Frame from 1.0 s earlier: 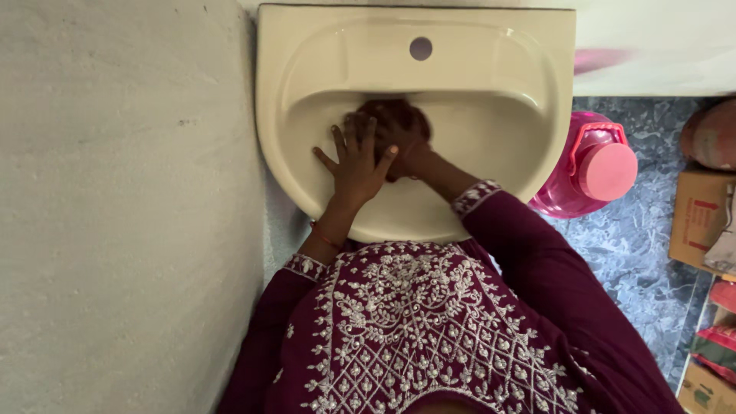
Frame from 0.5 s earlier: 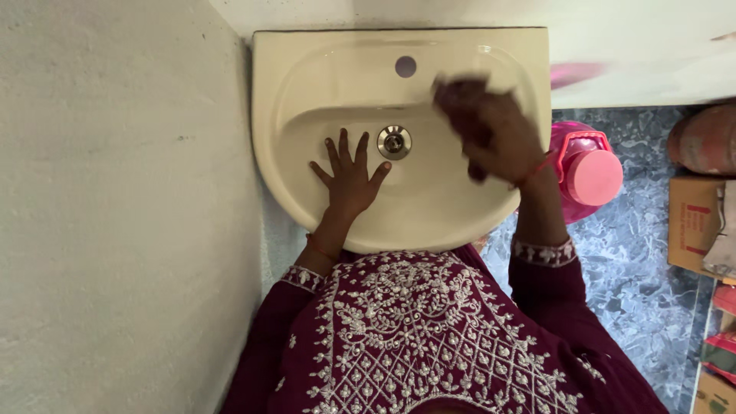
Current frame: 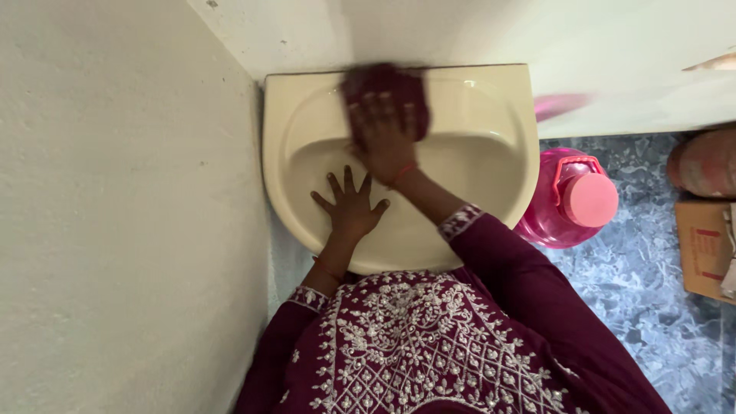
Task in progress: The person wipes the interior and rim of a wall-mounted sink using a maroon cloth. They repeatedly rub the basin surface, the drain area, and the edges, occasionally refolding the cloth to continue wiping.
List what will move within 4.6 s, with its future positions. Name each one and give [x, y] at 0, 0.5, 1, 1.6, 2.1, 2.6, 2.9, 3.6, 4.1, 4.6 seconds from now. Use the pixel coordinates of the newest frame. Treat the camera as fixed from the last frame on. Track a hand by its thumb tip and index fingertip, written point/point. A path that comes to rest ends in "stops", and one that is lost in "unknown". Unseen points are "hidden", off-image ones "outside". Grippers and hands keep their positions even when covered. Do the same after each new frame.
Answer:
maroon cloth: [386, 101] [381, 103] [470, 115] [301, 112] [459, 117] [393, 107] [313, 118] [494, 113] [380, 108] [313, 105]
left hand: [387, 204]/[365, 172] [387, 202]/[368, 174] [387, 201]/[355, 162] [383, 188]/[355, 155] [354, 179]/[349, 172] [321, 152]/[288, 124] [317, 158]/[277, 126] [327, 160]/[298, 127] [303, 166]/[264, 131] [313, 159]/[280, 127]
right hand: [347, 147]/[356, 102] [358, 135]/[369, 97] [431, 125]/[462, 98] [282, 145]/[264, 111] [435, 127]/[454, 97] [361, 138]/[375, 96] [294, 162]/[270, 130] [478, 102]/[505, 74] [355, 107]/[368, 80] [288, 117]/[275, 82]

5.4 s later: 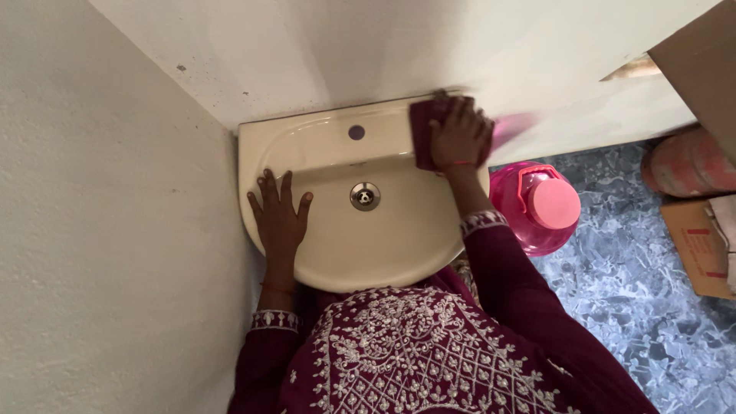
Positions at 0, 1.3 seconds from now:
maroon cloth: [449, 131] [450, 159]
right hand: [432, 122]/[461, 97] [441, 160]/[452, 133]

